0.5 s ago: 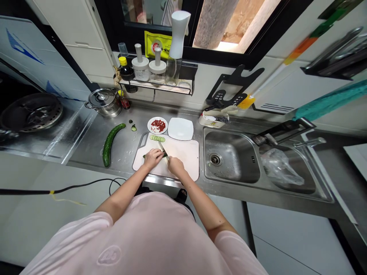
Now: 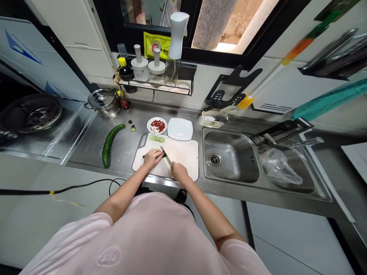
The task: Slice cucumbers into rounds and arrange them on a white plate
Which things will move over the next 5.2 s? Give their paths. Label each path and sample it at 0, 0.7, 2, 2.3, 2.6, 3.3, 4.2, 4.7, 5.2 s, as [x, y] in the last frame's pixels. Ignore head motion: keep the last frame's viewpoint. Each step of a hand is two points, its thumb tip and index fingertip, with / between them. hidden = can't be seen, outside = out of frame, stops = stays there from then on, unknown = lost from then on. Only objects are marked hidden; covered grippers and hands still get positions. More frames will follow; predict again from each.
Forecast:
kitchen knife: [167, 157] [166, 156] [166, 157] [169, 161] [167, 158] [168, 161] [166, 156] [169, 161] [171, 165]
right hand: [173, 166]/[172, 166] [171, 164]/[170, 164] [172, 166]/[171, 166] [174, 171]/[174, 171] [172, 167]/[171, 167] [174, 171]/[173, 171] [172, 165]/[171, 165] [174, 170]/[174, 171] [177, 175]/[176, 175]

